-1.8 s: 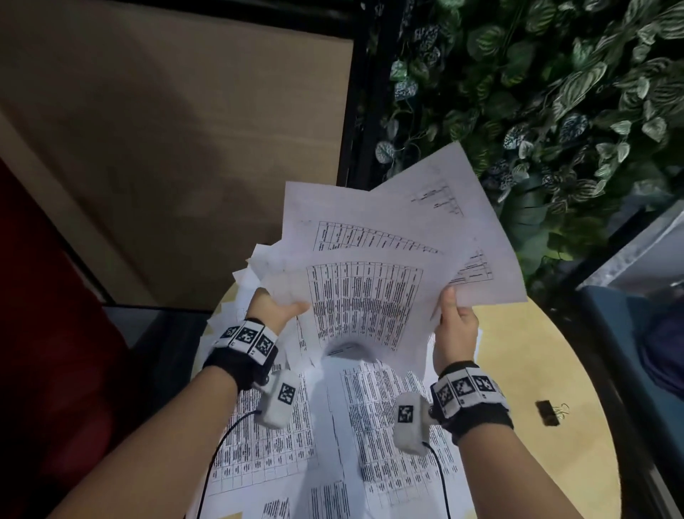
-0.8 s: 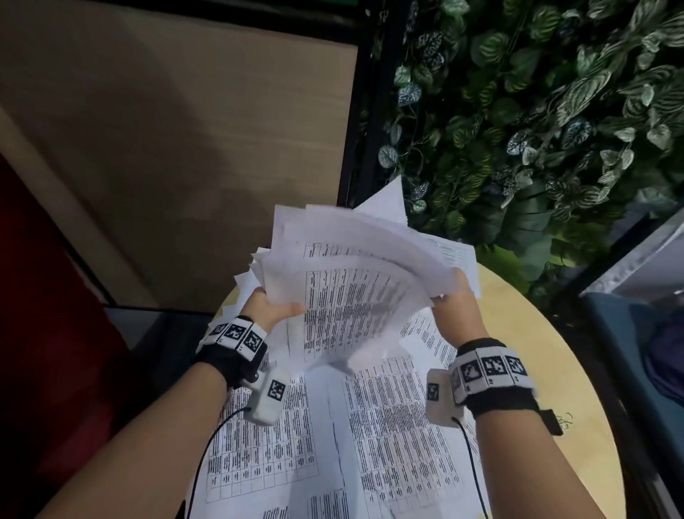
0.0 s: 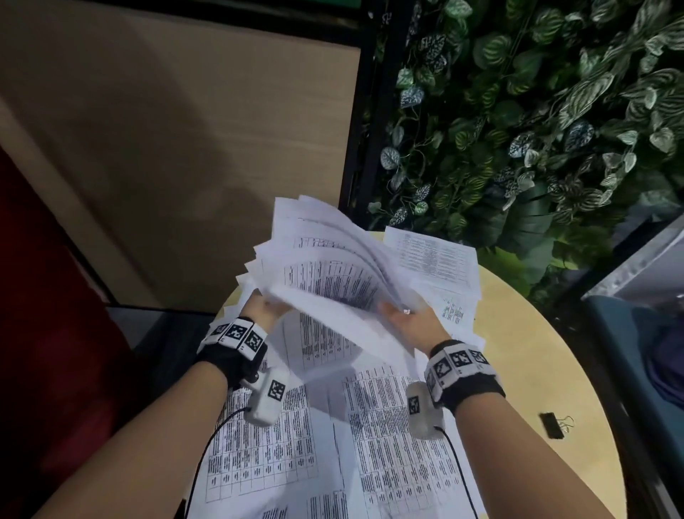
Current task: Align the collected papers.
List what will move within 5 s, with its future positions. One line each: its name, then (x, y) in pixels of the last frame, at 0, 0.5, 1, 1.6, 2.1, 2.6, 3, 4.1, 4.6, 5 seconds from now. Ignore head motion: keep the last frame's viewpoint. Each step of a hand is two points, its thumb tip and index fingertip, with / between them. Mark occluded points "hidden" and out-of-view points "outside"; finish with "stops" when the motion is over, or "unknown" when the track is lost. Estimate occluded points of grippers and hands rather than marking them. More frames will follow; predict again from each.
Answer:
stack of printed papers: (333, 280) (346, 285) (361, 283) (358, 295) (358, 297) (326, 294) (332, 294) (312, 327) (300, 347) (308, 348)
loose printed sheets: hidden hidden hidden hidden hidden hidden hidden (410, 292) (407, 307) (414, 325)
left hand: (292, 293)/(281, 294) (301, 254)/(276, 283) (318, 270)/(306, 274) (327, 293)/(308, 262) (320, 294)/(310, 289) (312, 300)/(300, 292) (305, 290)/(295, 294) (283, 309)/(266, 307) (275, 332)/(250, 325) (275, 339)/(257, 336)
right hand: (381, 306)/(379, 294) (390, 297)/(398, 292) (401, 295)/(402, 293) (388, 298)/(394, 291) (393, 296)/(394, 303) (343, 270)/(362, 200) (346, 285)/(350, 236) (403, 295)/(410, 300) (411, 307)/(405, 301) (424, 332)/(462, 345)

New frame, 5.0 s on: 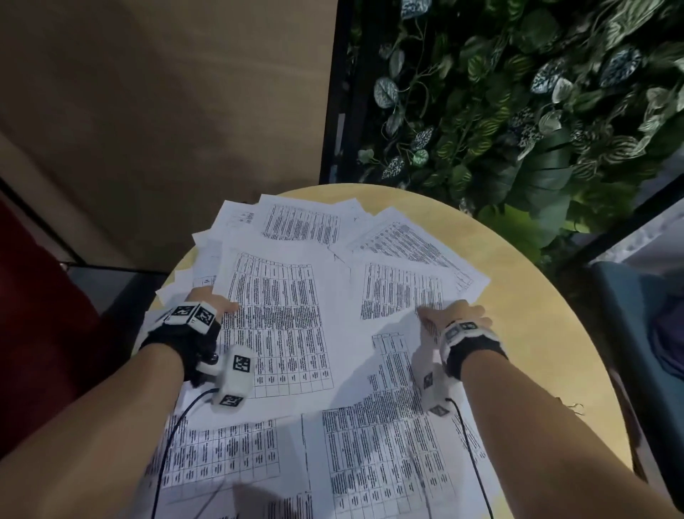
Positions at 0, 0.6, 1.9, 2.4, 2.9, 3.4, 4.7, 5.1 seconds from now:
stack of printed papers: (278, 321) (286, 314) (255, 383) (255, 401) (248, 402) (248, 405) (230, 407) (232, 408)
loose printed sheets: (404, 294) (397, 274) (463, 285) (499, 274) (407, 375) (392, 411) (369, 440) (374, 449)
left hand: (235, 311)/(216, 306) (250, 301)/(235, 296) (210, 367)/(183, 364) (206, 373)/(183, 371) (202, 395)/(176, 384) (198, 395)/(172, 383) stops
right hand: (416, 303)/(458, 317) (438, 261)/(446, 259) (516, 310)/(522, 318) (516, 292)/(519, 268) (457, 398)/(477, 404) (472, 443)/(485, 389) (380, 388)/(380, 375) (386, 402)/(380, 378)

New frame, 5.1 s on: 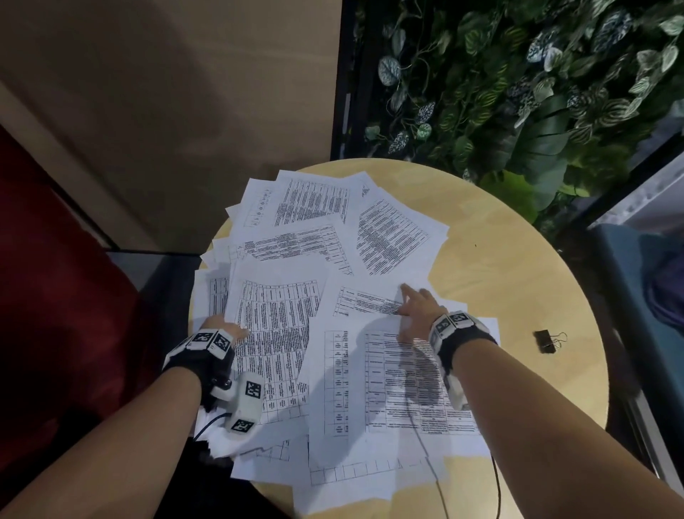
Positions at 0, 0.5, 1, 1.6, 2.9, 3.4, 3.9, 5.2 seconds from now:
stack of printed papers: (274, 342) (271, 346) (286, 343) (278, 344) (293, 344) (277, 360) (281, 362) (286, 331)
loose printed sheets: (390, 375) (384, 373) (391, 343) (373, 368) hidden hidden hidden hidden
loose printed sheets: hidden hidden hidden hidden (401, 323) (376, 360) (382, 360) (361, 254)
left hand: (247, 328)/(224, 324) (246, 334)/(223, 332) (248, 333)/(226, 329) (248, 330)/(217, 319) (258, 318)/(244, 324) (226, 348)/(206, 343) (232, 353)/(213, 348) (246, 302)/(231, 307)
right hand: (399, 337)/(393, 320) (390, 336)/(389, 318) (419, 318)/(445, 275) (407, 345)/(441, 323) (340, 324)/(348, 311) (392, 349)/(429, 349) (413, 340)/(418, 346) (392, 260)/(405, 266)

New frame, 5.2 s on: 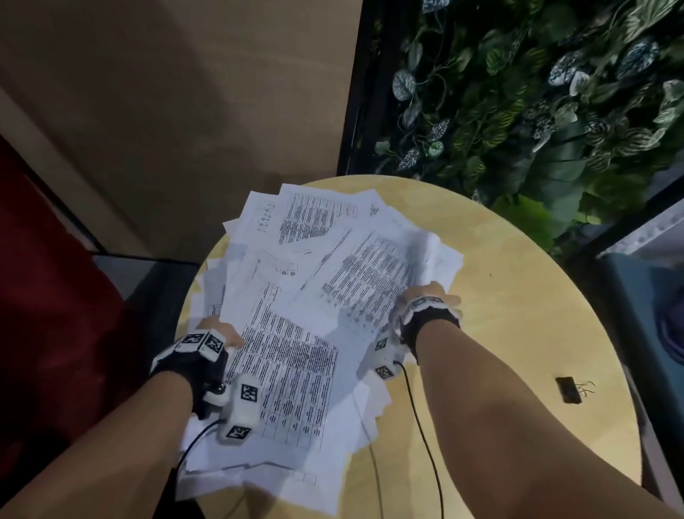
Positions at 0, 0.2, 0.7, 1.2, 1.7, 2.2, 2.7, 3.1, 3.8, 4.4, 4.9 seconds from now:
stack of printed papers: (283, 366) (284, 367) (288, 360) (286, 364) (273, 405) (272, 390) (237, 367) (250, 392) (313, 313) (367, 289) (380, 280)
loose printed sheets: (369, 280) (366, 279) (447, 242) (404, 242) (373, 334) (379, 286) (306, 375) (317, 344) hidden hidden hidden
left hand: (239, 332)/(223, 335) (242, 336)/(223, 335) (245, 329)/(225, 328) (240, 341)/(223, 336) (239, 317)/(215, 330) (245, 321)/(219, 334) (210, 287)/(209, 315) (253, 330)/(238, 333) (263, 325)/(257, 306) (330, 301)/(297, 293) (350, 271)/(293, 219)
right hand: (402, 289)/(416, 296) (404, 287)/(428, 279) (484, 270)/(488, 254) (442, 280)/(455, 282) (406, 360)/(416, 360) (420, 280)/(427, 273) (348, 344)/(358, 318) (366, 351)/(377, 351) (360, 324)/(393, 309) (397, 319)/(414, 319) (432, 267)/(449, 250)

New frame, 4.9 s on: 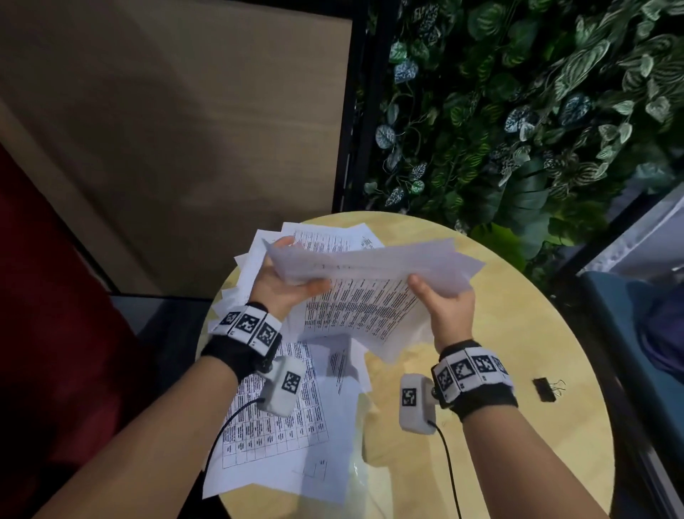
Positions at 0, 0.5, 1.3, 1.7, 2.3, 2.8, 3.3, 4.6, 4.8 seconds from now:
stack of printed papers: (366, 291) (369, 259) (303, 285) (220, 402) (228, 401) (232, 399) (253, 379) (263, 383) (267, 386)
loose printed sheets: (283, 417) (283, 417) (283, 417) (301, 359) (301, 350) (316, 330) (352, 358) (338, 349) (319, 345)
left hand: (341, 282)/(297, 249) (330, 233)/(320, 223) (265, 268)/(251, 268) (178, 389)/(146, 393) (185, 386)/(153, 389) (185, 382)/(167, 383) (210, 359)/(199, 357) (220, 372)/(217, 372) (220, 373)/(219, 375)
right hand: (405, 279)/(416, 265) (430, 241)/(427, 231) (397, 246)/(403, 242) (339, 352)/(373, 342) (343, 332)/(380, 334) (372, 321)/(381, 317) (445, 318)/(441, 308) (331, 382)/(359, 382) (333, 381)/(355, 365)

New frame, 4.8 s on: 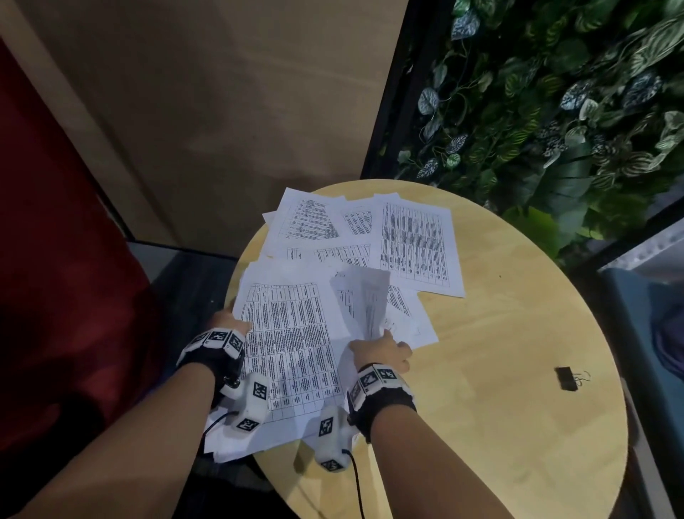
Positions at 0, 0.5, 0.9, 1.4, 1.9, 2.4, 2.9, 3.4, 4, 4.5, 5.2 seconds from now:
stack of printed papers: (291, 345) (287, 336) (288, 289) (293, 312) (295, 313) (280, 311) (253, 331) (244, 332) (271, 308) (273, 316) (258, 356)
loose printed sheets: (361, 310) (372, 292) (386, 244) (378, 275) (376, 279) (383, 277) (335, 295) (324, 300) (364, 214) (353, 248) (323, 205)
left hand: (246, 328)/(244, 329) (252, 320)/(228, 322) (266, 271)/(235, 275) (258, 294)/(233, 292) (258, 293)/(238, 292) (247, 298)/(226, 298) (217, 311)/(201, 317) (221, 307)/(199, 306) (237, 290)/(211, 290) (238, 296)/(218, 296) (212, 289)/(205, 293)
right hand: (360, 348)/(380, 334) (358, 327)/(373, 325) (419, 246)/(425, 248) (415, 281)/(412, 279) (396, 291)/(432, 280) (412, 286)/(419, 287) (363, 299)/(389, 298) (356, 312)/(407, 283) (410, 227)/(412, 231) (391, 263)/(398, 255) (367, 240)/(381, 212)

